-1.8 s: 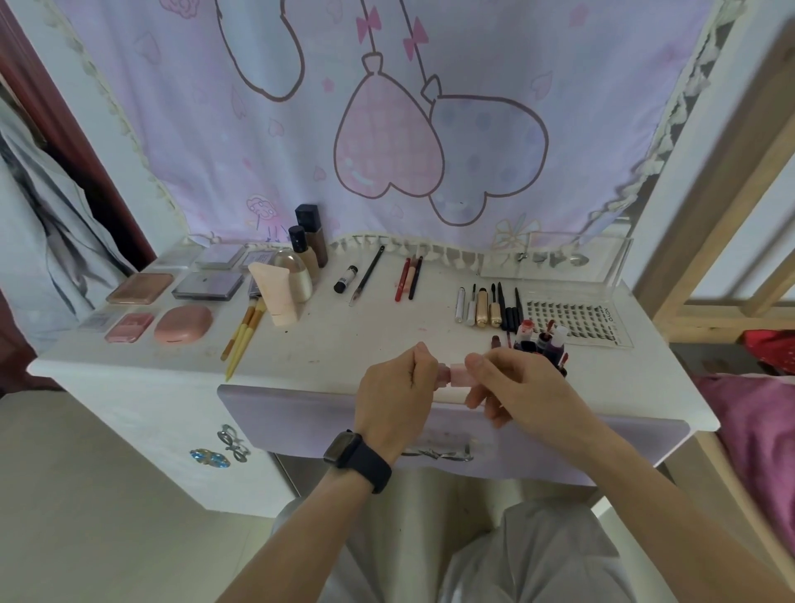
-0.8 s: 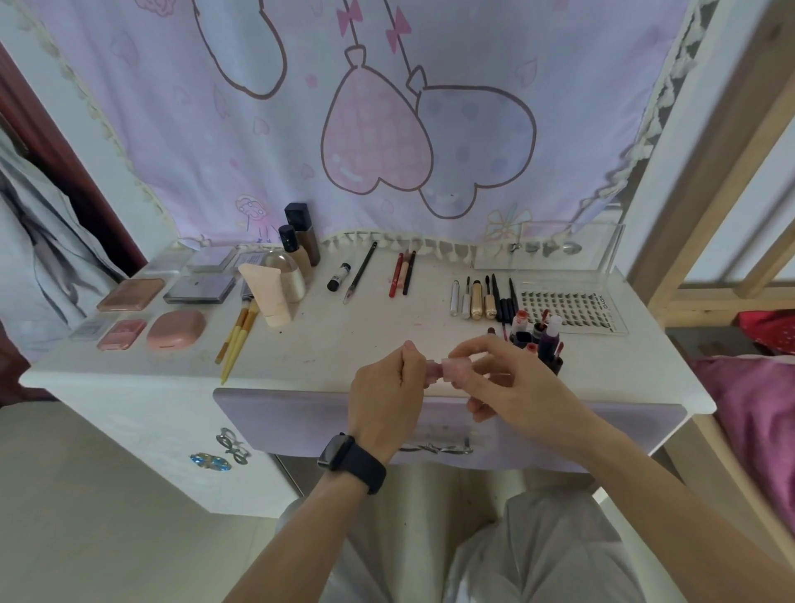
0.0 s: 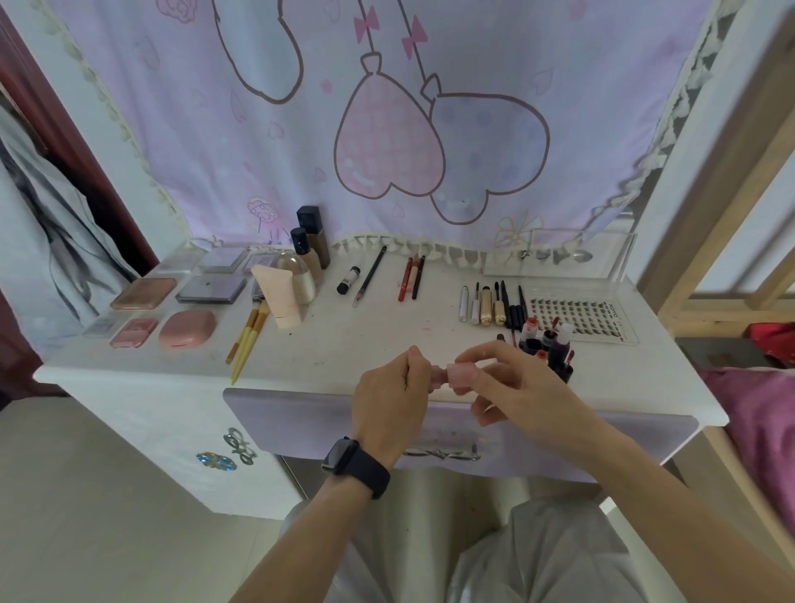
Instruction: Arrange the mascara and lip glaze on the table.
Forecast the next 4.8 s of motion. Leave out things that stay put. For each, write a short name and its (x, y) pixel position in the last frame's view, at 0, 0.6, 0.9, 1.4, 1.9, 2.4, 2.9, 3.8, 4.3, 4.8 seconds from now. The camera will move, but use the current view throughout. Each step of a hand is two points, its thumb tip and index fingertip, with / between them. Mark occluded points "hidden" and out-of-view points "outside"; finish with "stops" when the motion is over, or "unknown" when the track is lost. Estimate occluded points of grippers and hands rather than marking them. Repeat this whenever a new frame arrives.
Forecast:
pink lip glaze bottle: (436, 377) (431, 375) (432, 374) (435, 375) (438, 376) (441, 370) (419, 367) (458, 294) (584, 255) hidden
pink lip glaze cap with wand: (461, 375) (458, 372) (461, 369) (465, 371) (469, 372) (471, 368) (484, 358) (579, 312) (706, 330) (641, 328)
left hand: (415, 347)/(447, 383) (412, 345)/(445, 379) (408, 347)/(432, 393) (412, 342)/(440, 390) (421, 354)/(432, 400) (419, 342)/(431, 392) (398, 341)/(415, 388) (469, 301)/(478, 312) (602, 266)/(589, 263) (593, 327)/(587, 324)
right hand: (458, 366)/(455, 364) (453, 375)/(449, 357) (459, 387)/(451, 352) (464, 374)/(455, 362) (476, 376)/(461, 365) (467, 355)/(458, 366) (486, 363)/(474, 348) (583, 323)/(559, 315) (701, 328)/(684, 329) (629, 333)/(635, 334)

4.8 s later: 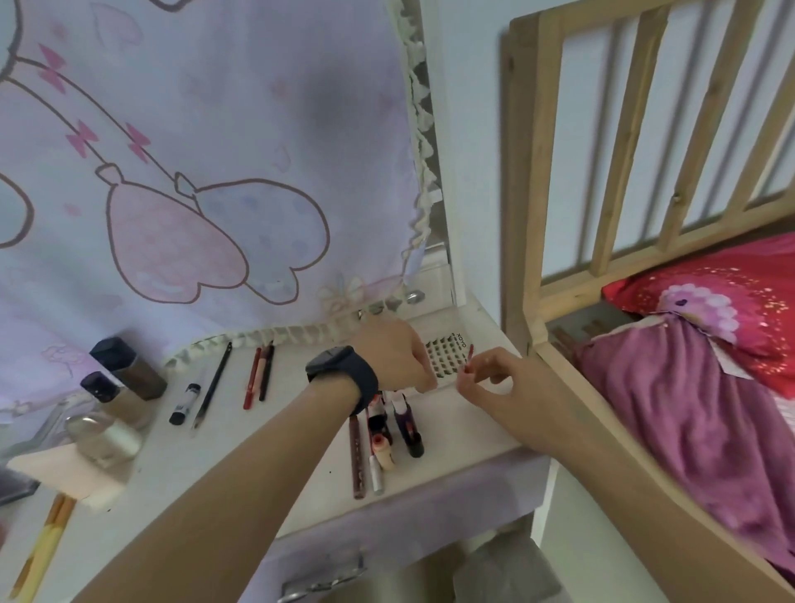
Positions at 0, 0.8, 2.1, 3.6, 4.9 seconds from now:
pink lip glaze cap with wand: (466, 370) (451, 381) (449, 389) stops
white lip glaze bottle: (189, 398) (189, 398) (189, 398) (185, 454) (258, 514)
black lip glaze cap with wand: (178, 415) (178, 415) (178, 415) (201, 437) (284, 525)
left hand: (429, 380)/(421, 382) (439, 402)/(424, 391) (235, 442)/(236, 427) (161, 475)/(166, 454) (215, 519)/(263, 535)
right hand: (459, 379)/(467, 375) (449, 385)/(451, 373) (314, 464)/(301, 439) (206, 477)/(220, 449) (280, 483)/(287, 555)

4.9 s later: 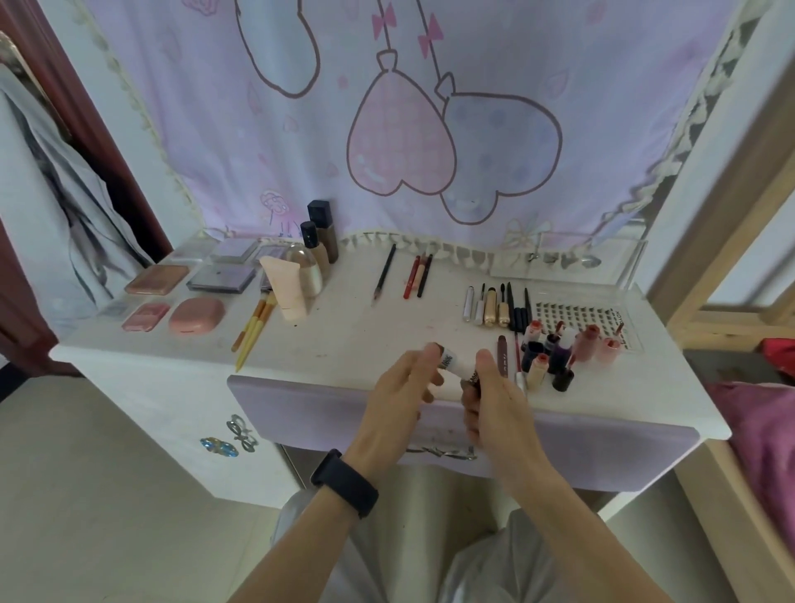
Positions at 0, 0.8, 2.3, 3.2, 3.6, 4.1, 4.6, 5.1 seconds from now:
white lip glaze bottle: (450, 362) (438, 374) (435, 397) (421, 379) (425, 381) (481, 359) (620, 399) (621, 382)
black lip glaze cap with wand: (472, 377) (455, 374) (461, 396) (481, 380) (482, 389) (561, 391) (685, 419) (643, 384)
left hand: (435, 346)/(447, 379) (429, 354)/(425, 385) (418, 368)/(415, 407) (425, 382)/(430, 372) (429, 391)/(433, 372) (491, 369)/(483, 351) (634, 403)/(613, 385) (626, 386)/(605, 371)
right hand: (480, 345)/(467, 399) (453, 348)/(458, 399) (452, 392)/(449, 383) (477, 390)/(467, 360) (477, 393)/(467, 393) (559, 389)/(548, 384) (677, 422)/(675, 415) (641, 383)/(639, 373)

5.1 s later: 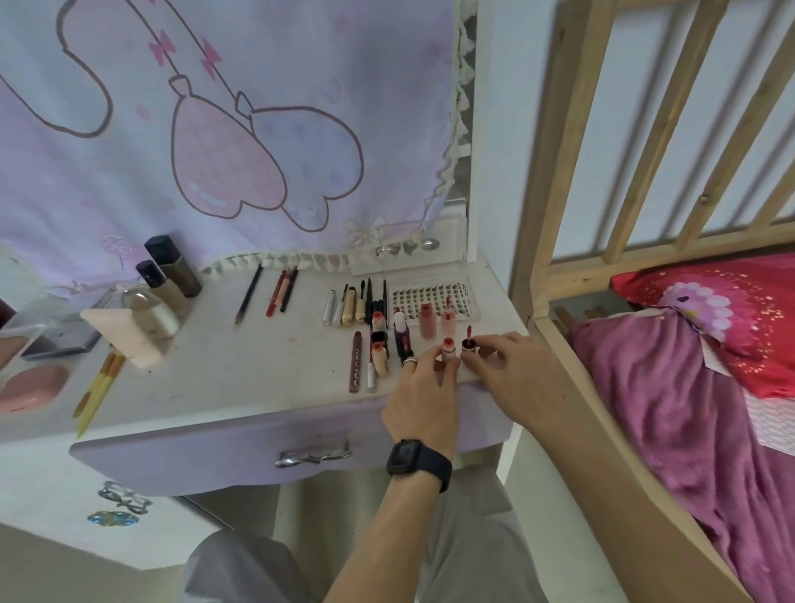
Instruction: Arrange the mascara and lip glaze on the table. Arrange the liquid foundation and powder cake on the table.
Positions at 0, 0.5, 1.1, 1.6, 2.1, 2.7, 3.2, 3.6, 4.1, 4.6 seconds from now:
slim black makeup pencil: (288, 290) (288, 290) (288, 290) (288, 290) (288, 290) (288, 290) (285, 284) (248, 302) (223, 394) (277, 386)
left hand: (452, 353)/(440, 344) (445, 352)/(437, 362) (437, 353)/(434, 361) (442, 378)/(426, 356) (303, 409)/(307, 403) (215, 368)/(211, 347) (213, 366)/(209, 344) (211, 364)/(211, 346) (214, 373)/(236, 368) (240, 396)/(255, 390)
right hand: (467, 347)/(470, 337) (461, 345)/(462, 336) (452, 346)/(455, 337) (467, 363)/(473, 338) (363, 444)/(349, 425) (257, 312)/(277, 302) (269, 303)/(287, 309) (249, 329)/(261, 347) (241, 420)/(248, 429) (283, 354)/(311, 396)

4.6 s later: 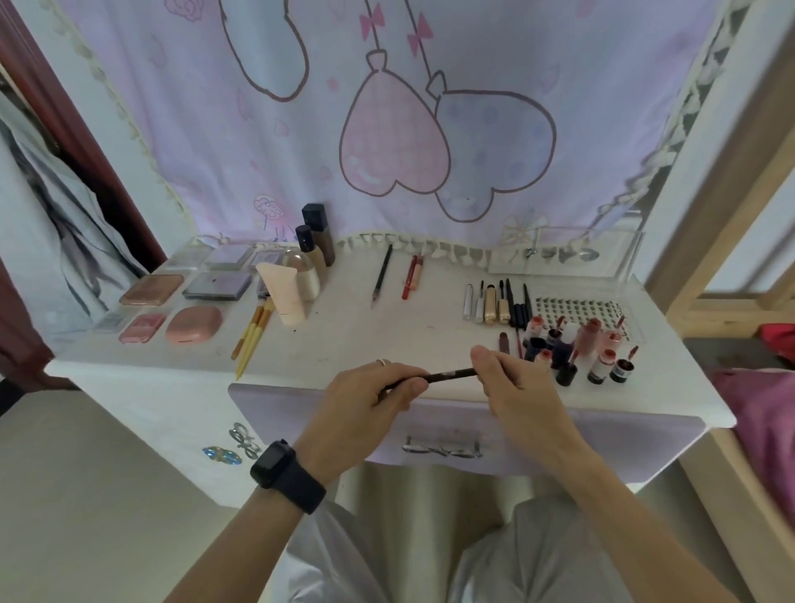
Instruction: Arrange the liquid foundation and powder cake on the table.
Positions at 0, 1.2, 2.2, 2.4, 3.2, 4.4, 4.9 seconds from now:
slim black makeup pencil: (447, 375) (459, 336) (453, 289) (450, 296) (458, 293) stops
short black pencil cap: (393, 384) (373, 325) (432, 301) (434, 299) (437, 294) (452, 296) (453, 305)
left hand: (419, 378)/(431, 376) (372, 328)/(383, 325) (436, 297)/(429, 300) (441, 295)/(434, 300) (453, 315)/(453, 305) (455, 314)/(464, 306) (427, 315)/(433, 297)
right hand: (473, 346)/(495, 395) (475, 359)/(460, 383) (456, 303)/(458, 315) (452, 301)/(459, 311) (604, 323)/(636, 301) (634, 388)/(656, 363) (663, 385)/(675, 351)

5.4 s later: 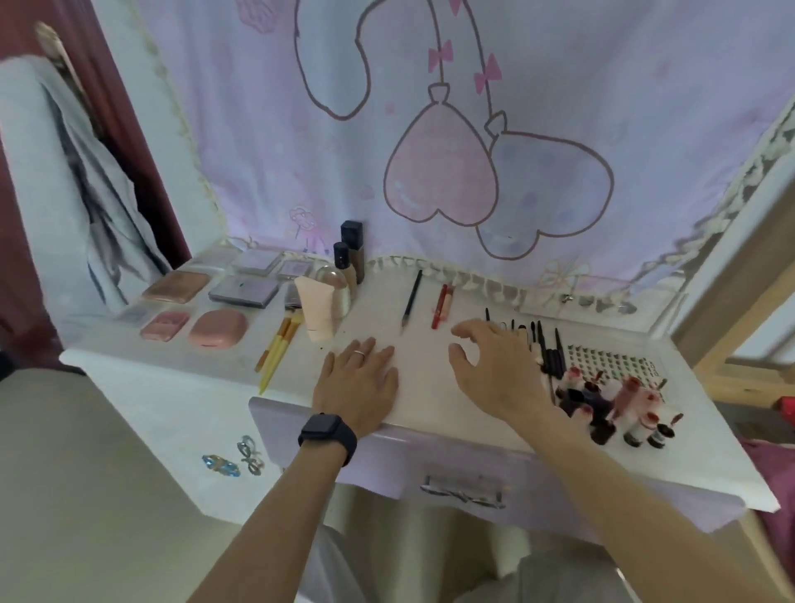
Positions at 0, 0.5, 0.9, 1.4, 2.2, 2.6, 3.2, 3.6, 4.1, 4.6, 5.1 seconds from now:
slim peach lip glaze tube: (446, 305) (447, 296) (451, 291) (445, 378) (498, 447) (490, 449) (469, 452) stops
left hand: (389, 366)/(388, 342) (388, 365)/(386, 341) (386, 367)/(385, 343) (408, 364)/(416, 363) (483, 452)/(491, 436) (479, 428)/(460, 445) (452, 418)/(417, 457) (452, 416)/(420, 454) (450, 414)/(418, 454) (444, 416)/(413, 454) (439, 414)/(411, 455)
right hand: (454, 345)/(453, 331) (440, 300)/(459, 299) (452, 306)/(459, 308) (449, 410)/(441, 419) (525, 423)/(517, 485) (511, 426)/(513, 485) (508, 438)/(496, 493) (499, 430)/(484, 483) (503, 430)/(487, 471) (499, 441)/(487, 459) (494, 451)/(483, 455)

